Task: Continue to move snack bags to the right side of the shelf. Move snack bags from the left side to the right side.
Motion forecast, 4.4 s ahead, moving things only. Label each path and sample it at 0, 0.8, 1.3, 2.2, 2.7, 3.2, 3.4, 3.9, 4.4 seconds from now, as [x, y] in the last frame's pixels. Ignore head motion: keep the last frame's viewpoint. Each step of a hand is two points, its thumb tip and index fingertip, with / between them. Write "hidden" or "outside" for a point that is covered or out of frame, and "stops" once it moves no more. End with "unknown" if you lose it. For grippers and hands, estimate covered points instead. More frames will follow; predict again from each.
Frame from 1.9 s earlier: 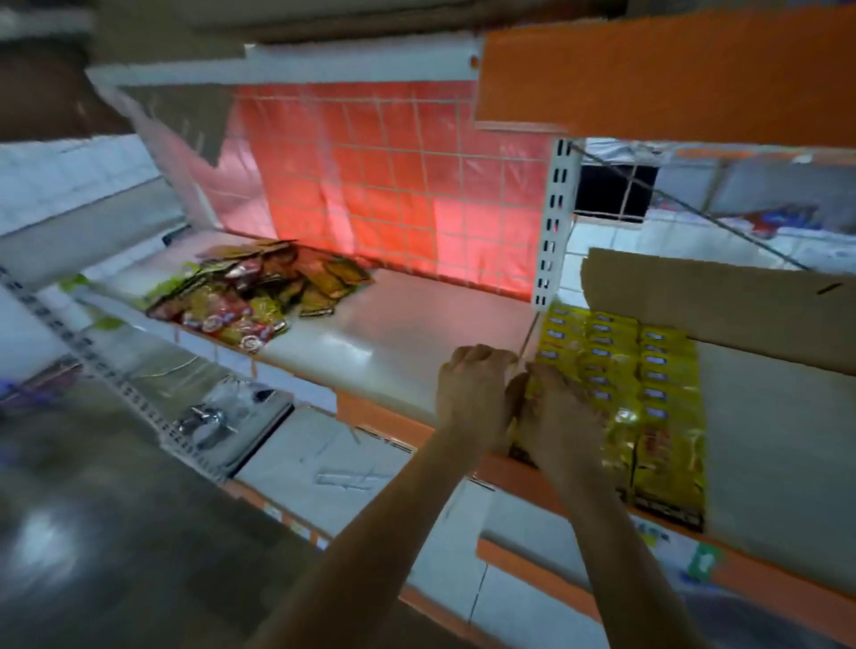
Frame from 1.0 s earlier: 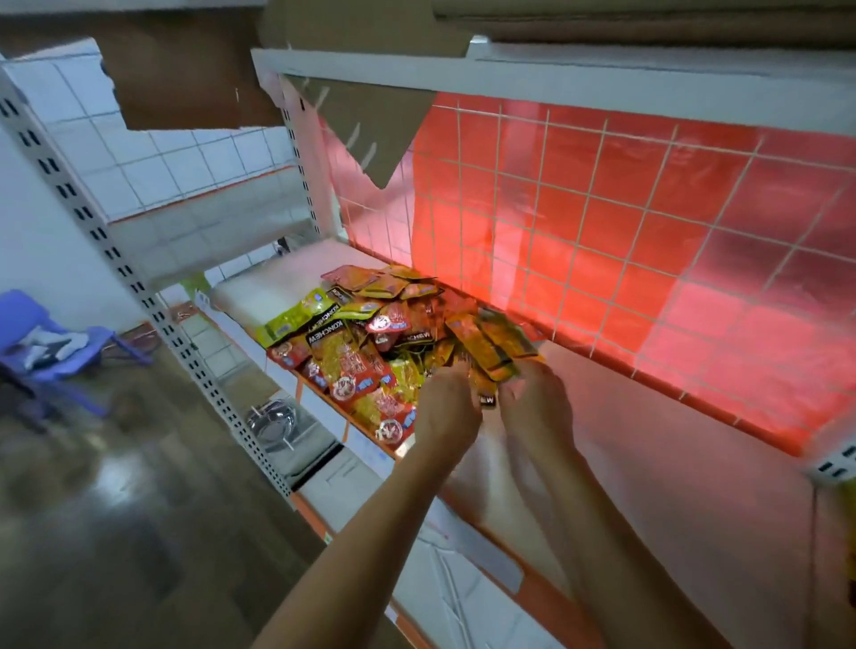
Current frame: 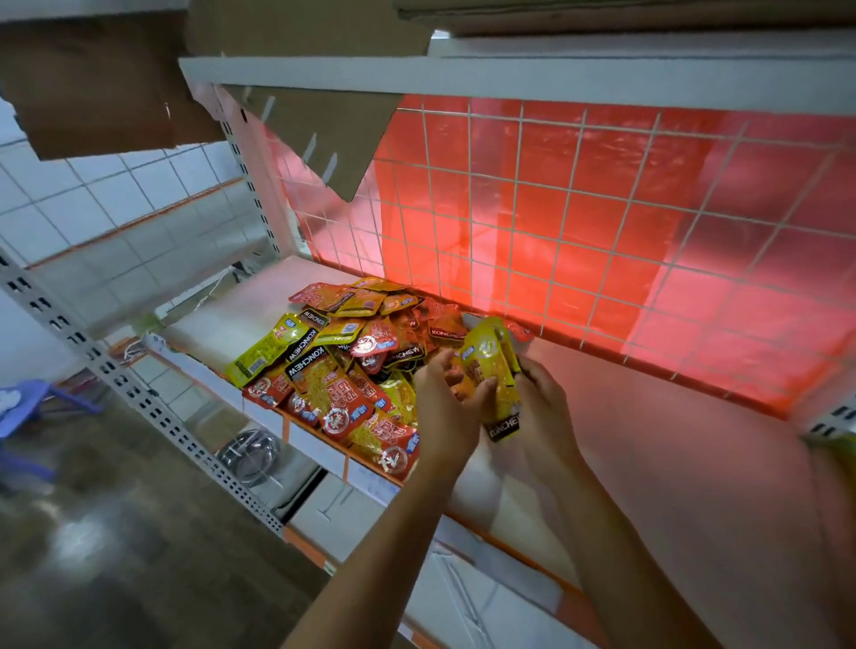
yellow snack bag: [500, 405] [711, 480] [792, 478] [813, 474] [795, 444] stops
yellow snack bag: [490, 361] [822, 519] outside outside [802, 504] [791, 504] [779, 488] [810, 506] [810, 506]
yellow snack bag: hidden [460, 386] [460, 386] [460, 386] [460, 386] [460, 386] [460, 386] [460, 386] [471, 369]
red snack bag: [512, 329] [512, 329] [512, 329] [512, 329] [512, 329] [512, 329] [512, 329] [512, 329] [482, 320]
left hand: [492, 377]/[458, 349] [710, 507]/[689, 421] [812, 504]/[827, 486] outside [818, 495]/[784, 456] [812, 483]/[769, 451] [763, 445]/[738, 418] [545, 389]/[524, 362] [473, 416]/[466, 405]
right hand: [513, 378]/[496, 361] [828, 536]/[834, 535] outside outside outside outside [808, 463]/[814, 429] [582, 376]/[588, 339] [501, 330]/[494, 318]

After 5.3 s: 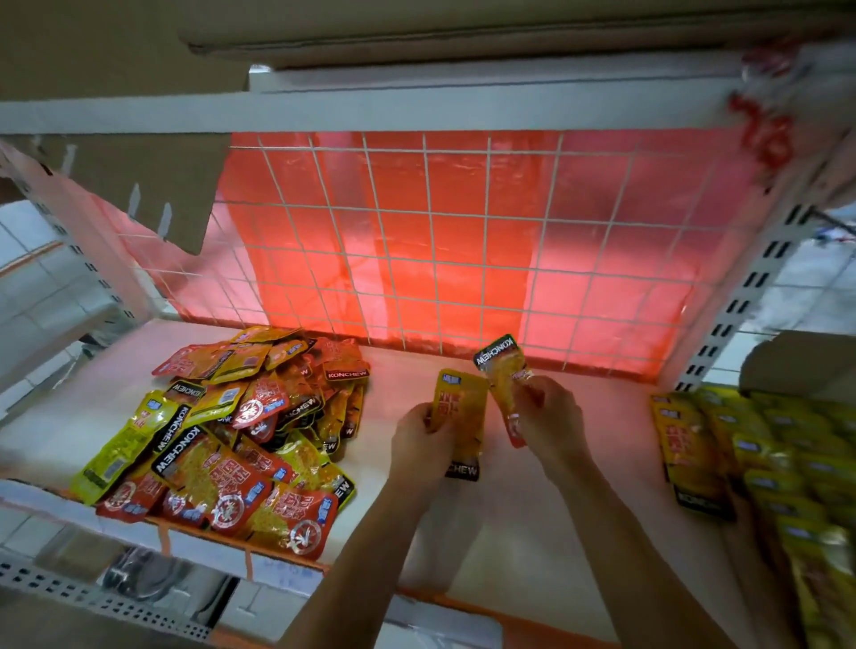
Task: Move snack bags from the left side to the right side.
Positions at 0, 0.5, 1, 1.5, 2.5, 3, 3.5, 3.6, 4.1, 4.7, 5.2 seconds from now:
yellow snack bag: [459, 423] [609, 453] [706, 479] stops
red snack bag: [508, 388] [697, 466] outside outside outside outside outside outside outside outside outside
left hand: [456, 419]/[458, 421] [602, 446]/[606, 447] [696, 480]/[676, 457] [697, 469]/[660, 442] outside outside outside outside outside outside outside
right hand: [521, 387]/[519, 402] [715, 460]/[722, 455] outside outside outside outside outside outside outside outside outside

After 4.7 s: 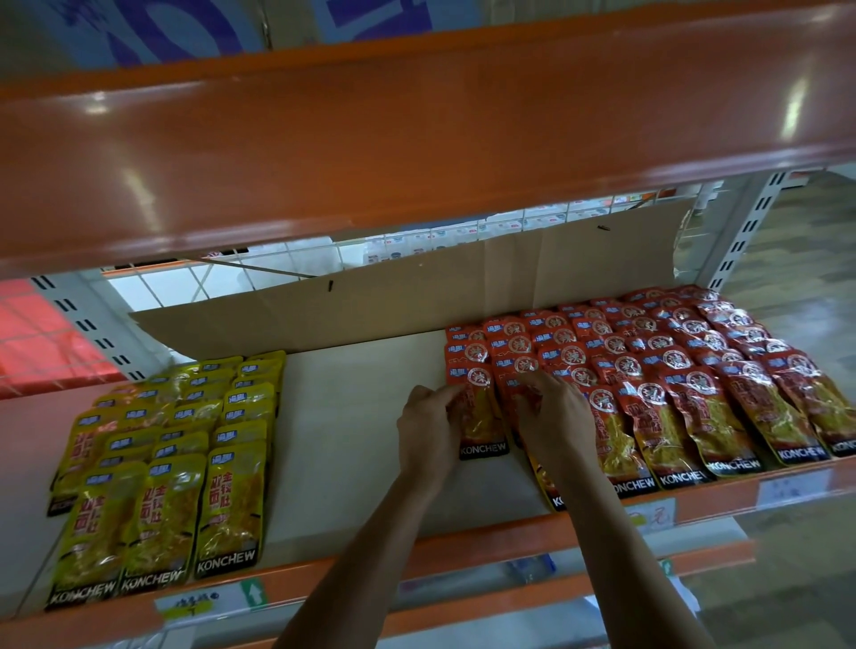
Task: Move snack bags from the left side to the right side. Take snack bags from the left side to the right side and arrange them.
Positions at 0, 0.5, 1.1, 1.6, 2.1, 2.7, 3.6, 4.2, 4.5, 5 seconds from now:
left hand: [460, 399]/[464, 377] [464, 387]/[459, 367] [459, 374]/[451, 358] [457, 383]/[451, 359] [289, 436]/[288, 401] outside outside outside outside outside
right hand: [524, 393]/[519, 369] [485, 414]/[473, 392] [473, 414]/[450, 380] [461, 410]/[448, 395] [314, 451]/[300, 421] outside outside outside outside outside

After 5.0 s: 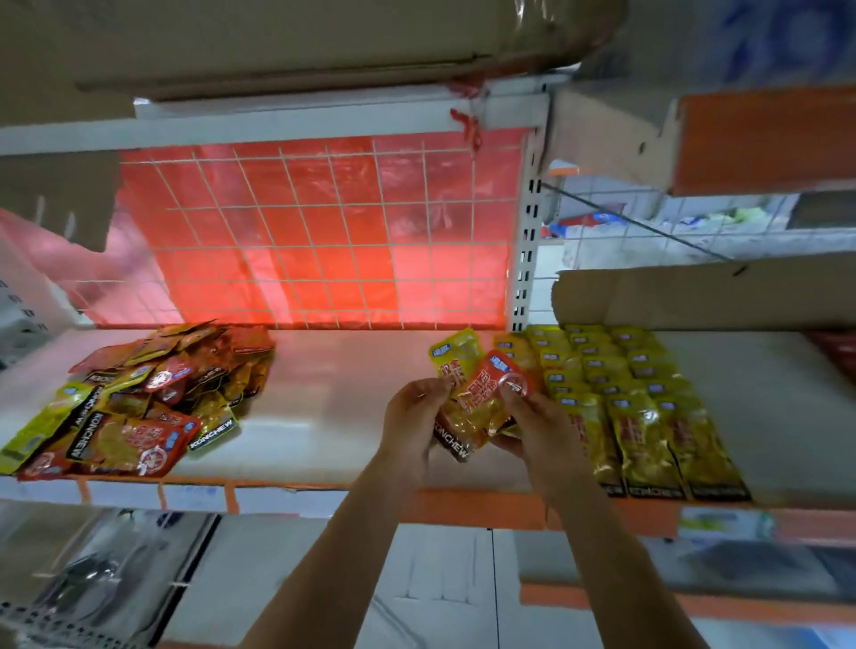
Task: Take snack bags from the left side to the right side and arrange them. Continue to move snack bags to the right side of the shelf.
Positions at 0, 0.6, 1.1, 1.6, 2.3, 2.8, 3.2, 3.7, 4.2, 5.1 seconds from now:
yellow snack bag: [459, 368] [527, 399] stops
red snack bag: [481, 404] [652, 398] [680, 407] [703, 421] outside outside outside outside outside outside
left hand: [450, 389]/[447, 392] [515, 394]/[503, 388] [510, 394]/[501, 394] [602, 403]/[599, 392] [835, 406]/[813, 407] outside outside outside [734, 405]/[721, 388] [276, 482]/[248, 455]
right hand: [502, 387]/[491, 390] [623, 385]/[622, 377] [631, 401]/[636, 383] [665, 401]/[661, 394] outside outside outside outside [747, 423]/[728, 396] [317, 485]/[309, 454]

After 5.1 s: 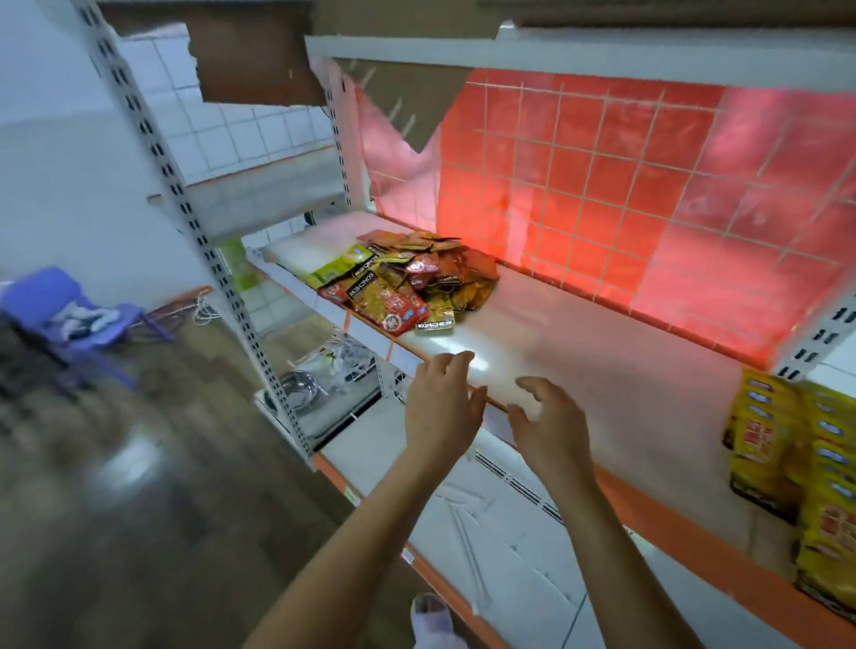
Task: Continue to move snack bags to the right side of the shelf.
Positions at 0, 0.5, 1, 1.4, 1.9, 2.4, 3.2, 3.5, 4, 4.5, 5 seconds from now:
red snack bag: [388, 304] [403, 302] [413, 296] [458, 299] [553, 354] [825, 496] outside outside hidden outside outside
red snack bag: hidden hidden [389, 280] [430, 285] [529, 314] [764, 434] outside outside outside outside outside
left hand: [482, 385]/[469, 352] [397, 311]/[396, 280] [411, 310]/[408, 273] [448, 307]/[443, 264] [545, 358]/[550, 343] [757, 438]/[759, 448] outside outside outside outside outside
right hand: [512, 407]/[514, 379] [409, 310]/[425, 292] [421, 301]/[418, 296] [469, 282]/[470, 266] [548, 349]/[566, 344] [819, 508]/[834, 514] outside outside unknown

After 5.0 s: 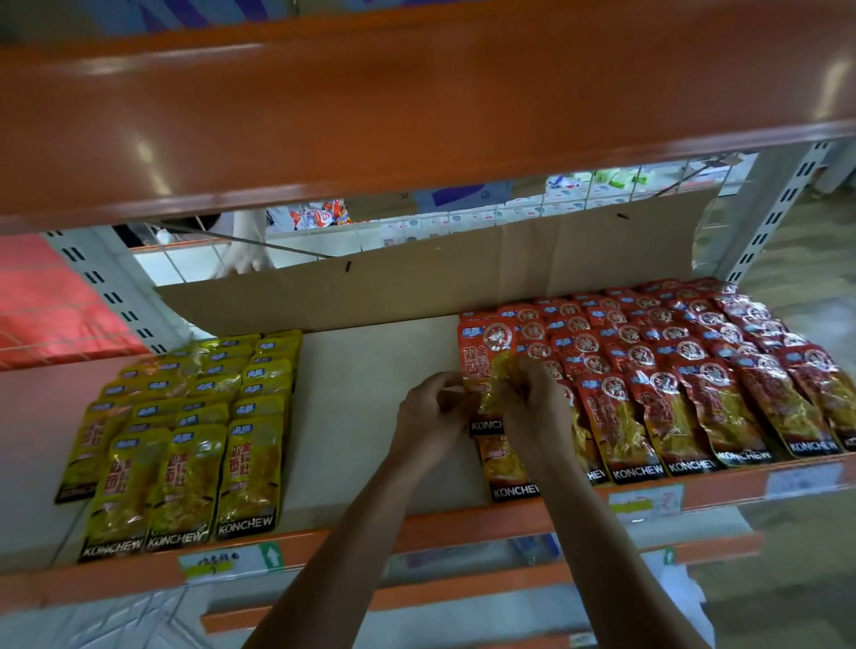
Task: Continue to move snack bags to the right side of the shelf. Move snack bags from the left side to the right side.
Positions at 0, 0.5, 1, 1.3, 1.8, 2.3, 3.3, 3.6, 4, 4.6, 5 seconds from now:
red snack bag: [487, 376] [429, 346] [440, 341] [441, 341] [439, 342] [439, 342] hidden hidden hidden hidden hidden
left hand: [480, 389]/[475, 379] [420, 352]/[413, 340] [435, 345]/[434, 343] [441, 349]/[432, 337] [437, 373]/[426, 345] [242, 464]/[241, 427] outside outside outside outside outside
right hand: [501, 381]/[499, 371] [466, 390]/[472, 362] [469, 424]/[473, 382] [473, 422]/[474, 381] [447, 409]/[445, 378] [265, 482]/[271, 430] outside outside outside outside outside

